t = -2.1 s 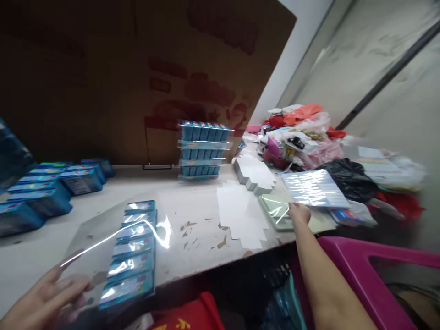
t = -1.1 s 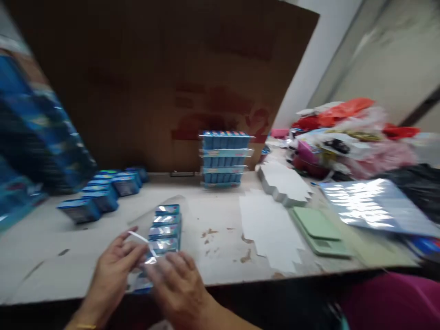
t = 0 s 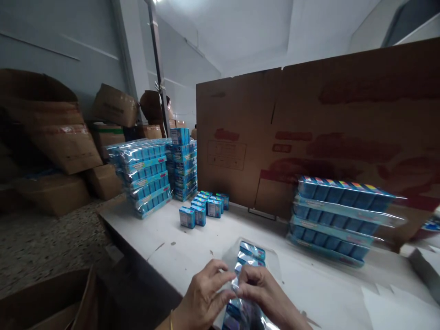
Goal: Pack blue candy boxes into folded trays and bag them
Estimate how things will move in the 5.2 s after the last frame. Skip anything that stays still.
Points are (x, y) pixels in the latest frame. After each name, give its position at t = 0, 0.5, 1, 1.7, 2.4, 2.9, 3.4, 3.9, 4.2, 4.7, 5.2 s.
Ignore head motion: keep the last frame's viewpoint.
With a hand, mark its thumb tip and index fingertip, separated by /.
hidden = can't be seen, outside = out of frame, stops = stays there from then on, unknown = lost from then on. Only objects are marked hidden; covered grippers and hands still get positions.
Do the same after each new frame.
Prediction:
clear plastic bag: (251, 273) (243, 275) (255, 279) (256, 277) (244, 250) (257, 191) (256, 232) (251, 243) (251, 242) (250, 236) (249, 246)
tray of blue candy boxes: (244, 282) (244, 282) (244, 282) (244, 282) (244, 282) (244, 282) (250, 292) (245, 306) (245, 307) (245, 309) (247, 306)
left hand: (233, 301)/(237, 276) (229, 294)/(233, 275) (221, 286)/(230, 285) (229, 292)/(235, 294) (222, 248)/(223, 243) (234, 206)/(233, 201) (238, 247)/(238, 243) (232, 261)/(232, 246) (235, 253)/(237, 250) (237, 244)/(236, 248) (230, 262)/(233, 267)
right hand: (235, 288)/(247, 296) (231, 279)/(233, 287) (235, 293)/(232, 297) (239, 292)/(236, 301) (270, 253)/(275, 245) (276, 209)/(279, 207) (268, 257)/(266, 261) (271, 277)/(273, 265) (267, 266)/(264, 267) (267, 255)/(263, 258) (265, 276)/(263, 272)

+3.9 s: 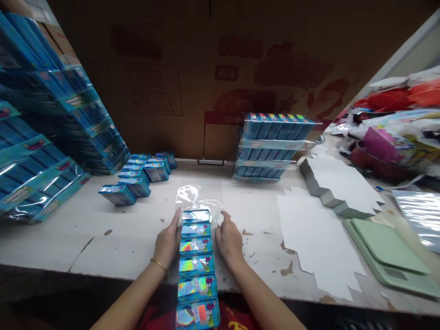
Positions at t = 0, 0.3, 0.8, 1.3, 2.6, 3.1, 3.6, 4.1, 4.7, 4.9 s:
left hand: (182, 227)/(180, 212) (184, 219)/(186, 214) (183, 212)/(184, 214) (177, 235)/(182, 236) (175, 240)/(178, 235) (177, 234)/(178, 230) (177, 236)/(176, 230) (178, 230)/(180, 228) (178, 238)/(181, 237) (182, 233)/(181, 239)
right hand: (219, 225)/(220, 213) (215, 216)/(213, 218) (215, 209)/(211, 213) (214, 232)/(212, 228) (213, 226)/(211, 231) (208, 184)/(209, 186) (220, 215)/(222, 208) (210, 222)/(207, 218) (218, 234)/(215, 235) (214, 226)/(212, 225)

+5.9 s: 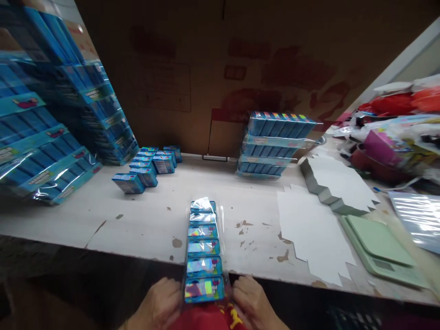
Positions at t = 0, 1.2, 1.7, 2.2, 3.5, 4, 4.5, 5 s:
clear plastic bag: (205, 246) (197, 217) (185, 214) (200, 182) (300, 102) stops
tray of blue candy boxes: (204, 250) (197, 217) (185, 212) (200, 182) (299, 104) stops
white and blue foldable cardboard tray: (315, 232) (315, 232) (315, 232) (315, 232) (315, 232) (315, 232) (304, 234) (247, 249)
left hand: (183, 299)/(182, 305) (167, 251)/(167, 255) (158, 242)/(162, 248) (156, 168)/(159, 171) (119, 176)/(118, 176) (120, 209)/(122, 203) unknown
right hand: (232, 297)/(235, 306) (218, 181)/(218, 177) (210, 185)/(213, 187) (238, 146)/(239, 153) (241, 206)/(237, 205) (284, 235)/(291, 222) (299, 274)/(299, 250) (241, 280)/(232, 267)

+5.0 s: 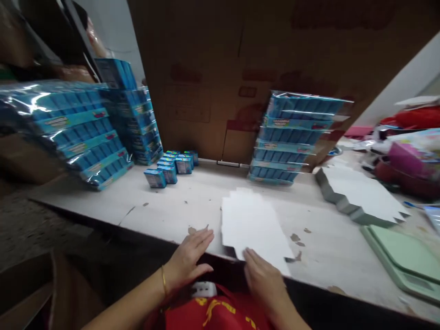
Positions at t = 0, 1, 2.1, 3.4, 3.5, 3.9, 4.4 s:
white and blue foldable cardboard tray: (254, 229) (210, 218) (212, 204) (210, 202) (210, 203) (207, 204) (215, 209)
left hand: (209, 264)/(214, 237) (200, 237)/(199, 241) (212, 229)/(206, 237) (207, 232)/(207, 236) (207, 233)/(206, 235) (207, 228)/(206, 235) unknown
right hand: (250, 263)/(241, 252) (221, 236)/(223, 240) (222, 235)/(216, 230) (216, 231)/(217, 232) (216, 229)/(218, 232) (212, 234)/(211, 235) (209, 237)/(207, 239)

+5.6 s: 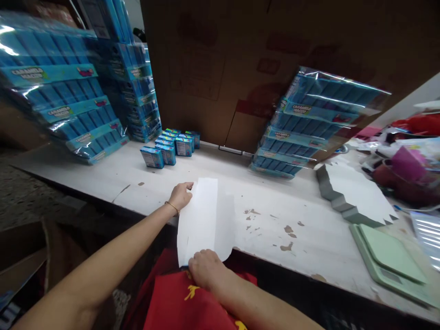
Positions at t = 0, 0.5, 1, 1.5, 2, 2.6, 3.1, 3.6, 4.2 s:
left hand: (189, 195)/(196, 186) (184, 192)/(191, 182) (183, 193)/(190, 183) (184, 192)/(191, 185) (187, 190)/(194, 189) (196, 189)/(194, 191) (200, 192)/(197, 188) (196, 185)/(196, 187) (201, 182)/(197, 189)
right hand: (191, 270)/(192, 269) (196, 266)/(194, 266) (195, 263)/(190, 268) (199, 204)/(191, 194) (199, 198)/(193, 194) (211, 191)/(207, 189) (208, 191)/(212, 178) (207, 192)/(212, 181) (206, 186)/(207, 191)

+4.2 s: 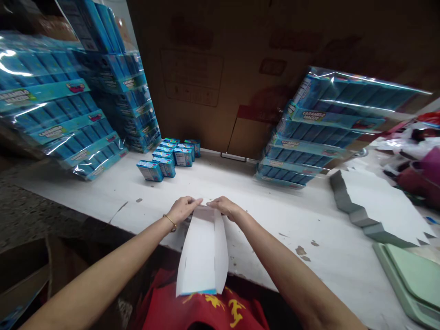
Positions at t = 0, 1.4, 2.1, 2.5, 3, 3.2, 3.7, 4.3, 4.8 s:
white and blue foldable cardboard tray: (203, 250) (187, 238) (184, 215) (184, 213) (186, 217) (187, 221) (186, 222) (190, 230) (189, 234)
left hand: (201, 200)/(197, 206) (191, 210)/(197, 209) (187, 246)/(189, 229) (185, 228)/(185, 218) (188, 235)/(183, 235) (176, 216)/(176, 208) (176, 214)/(178, 211) (180, 221)/(179, 213) (182, 219)/(186, 213)
right hand: (207, 203)/(208, 207) (216, 215)/(213, 212) (214, 213)/(215, 212) (198, 229)/(197, 224) (199, 231)/(202, 227) (197, 209)/(196, 196) (201, 214)/(199, 209) (215, 197)/(215, 192) (205, 198)/(202, 199)

